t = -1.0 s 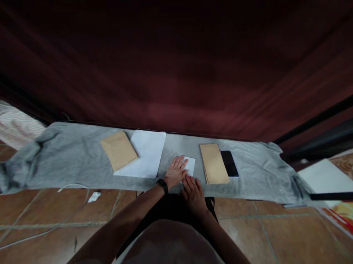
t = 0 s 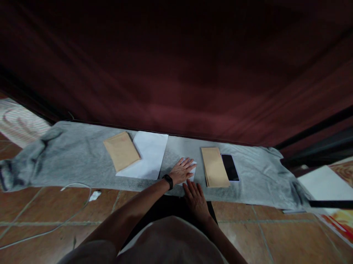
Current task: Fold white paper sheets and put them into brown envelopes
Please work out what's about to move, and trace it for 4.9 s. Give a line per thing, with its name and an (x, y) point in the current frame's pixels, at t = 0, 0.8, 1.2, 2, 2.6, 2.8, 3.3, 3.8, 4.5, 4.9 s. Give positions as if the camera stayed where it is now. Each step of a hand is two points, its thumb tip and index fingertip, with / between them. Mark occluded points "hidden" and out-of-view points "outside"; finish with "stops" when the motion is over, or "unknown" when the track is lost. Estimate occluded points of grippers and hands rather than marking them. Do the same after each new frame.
left hand: (193, 175)/(196, 167) (188, 180)/(192, 172) (182, 189)/(187, 179) (180, 198)/(187, 187) (179, 198)/(188, 187) (179, 198)/(186, 187) (181, 193)/(188, 181) (192, 172)/(198, 165) (184, 187)/(192, 180) (177, 196)/(186, 186)
right hand: (187, 196)/(184, 185) (191, 198)/(187, 187) (191, 197)/(187, 186) (185, 170)/(185, 162) (188, 167)/(190, 158) (184, 182)/(186, 171) (188, 198)/(188, 185) (188, 197)/(187, 185) (187, 197)/(186, 185) (190, 195)/(187, 185)

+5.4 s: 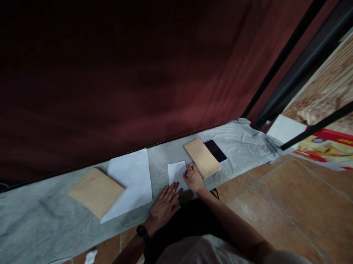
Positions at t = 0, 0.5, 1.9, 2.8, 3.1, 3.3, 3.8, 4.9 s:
folded white paper: (178, 176) (172, 171) (170, 176) (171, 174) (169, 176) (168, 178) (175, 176) (182, 175)
brown envelope: (97, 192) (97, 192) (97, 192) (97, 192) (97, 192) (97, 192) (97, 192) (130, 196)
left hand: (179, 205)/(183, 191) (173, 185)/(170, 174) (174, 188)/(177, 186) (171, 179)/(166, 171) (167, 179)/(162, 173) (162, 177)/(156, 173) (152, 179)/(151, 178) (134, 210)/(128, 217)
right hand: (185, 174)/(187, 167) (179, 173)/(175, 169) (182, 178)/(178, 170) (177, 177)/(178, 166) (178, 179)/(178, 167) (178, 179)/(178, 168) (176, 181)/(171, 173) (164, 188)/(164, 181)

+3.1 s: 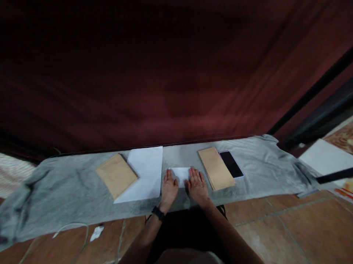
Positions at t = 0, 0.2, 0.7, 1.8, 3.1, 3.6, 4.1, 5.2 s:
folded white paper: (180, 177) (179, 178) (186, 177) (193, 179) (193, 179) (193, 179) (193, 179) (198, 170)
brown envelope: (116, 175) (116, 175) (116, 175) (143, 185) (169, 190) (180, 205) (175, 211) (162, 203)
left hand: (177, 179)/(174, 172) (173, 176)/(168, 170) (164, 175)/(164, 173) (144, 199)/(138, 204) (173, 200)/(173, 177) (182, 213)/(190, 197) (178, 217)/(182, 197) (169, 206)/(162, 187)
right hand: (188, 182)/(190, 170) (188, 182)/(189, 171) (186, 183)/(182, 174) (174, 187)/(174, 180) (192, 185)/(188, 182) (197, 212)/(192, 203) unknown

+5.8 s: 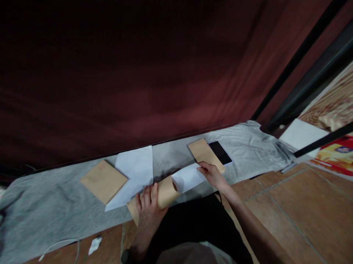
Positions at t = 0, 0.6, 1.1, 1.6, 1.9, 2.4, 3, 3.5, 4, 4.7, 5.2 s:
brown envelope: (154, 199) (167, 191) (169, 189) (172, 174) (171, 172) (171, 171) (172, 166) stops
left hand: (164, 201)/(156, 184) (173, 197)/(167, 179) (173, 196)/(172, 177) (165, 191)/(148, 181) (175, 190)/(177, 188) (181, 185)/(178, 184) unknown
right hand: (197, 169)/(197, 173) (189, 180)/(187, 175) (187, 180)/(190, 181) (190, 174)/(192, 175) (189, 175)/(190, 175) (186, 177)/(186, 176) (190, 180)/(190, 173) (186, 182)/(181, 174) (185, 182)/(182, 174) (183, 183)/(179, 175) (182, 183)/(178, 174)

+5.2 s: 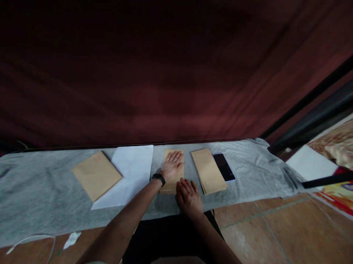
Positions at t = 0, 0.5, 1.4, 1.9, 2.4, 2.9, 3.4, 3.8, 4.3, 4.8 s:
left hand: (182, 165)/(183, 156) (178, 185)/(182, 174) (178, 198)/(182, 185) (178, 201)/(180, 187) (177, 210)/(178, 191) (175, 210)/(178, 192) (175, 209)/(178, 191) (172, 199)/(177, 189) (182, 168)/(185, 160) (171, 198)/(174, 185)
right hand: (180, 193)/(177, 183) (183, 193)/(179, 184) (176, 167)/(177, 158) (178, 184)/(177, 173) (177, 187)/(176, 175) (179, 184)/(178, 172) (176, 170)/(178, 160) (176, 199)/(176, 184) (175, 201)/(176, 185) (178, 196)/(176, 185)

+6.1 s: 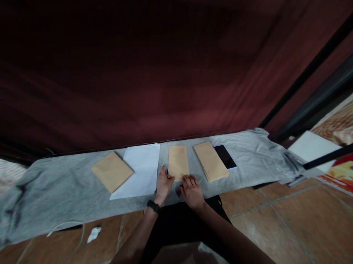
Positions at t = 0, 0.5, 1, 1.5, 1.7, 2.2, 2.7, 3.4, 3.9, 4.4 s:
left hand: (172, 177)/(166, 166) (179, 169)/(176, 164) (178, 176)/(175, 178) (171, 179)/(170, 178) (181, 171)/(182, 164) (187, 160)/(187, 152) (186, 182)/(187, 171) (183, 199)/(186, 184) (184, 200)/(187, 185) (184, 196)/(186, 184)
right hand: (181, 187)/(181, 179) (188, 170)/(185, 170) (183, 180)/(181, 184) (183, 193)/(180, 181) (183, 194)/(180, 181) (183, 193)/(180, 180) (186, 191)/(181, 182) (182, 166)/(181, 158) (183, 170)/(182, 161) (191, 195)/(186, 184)

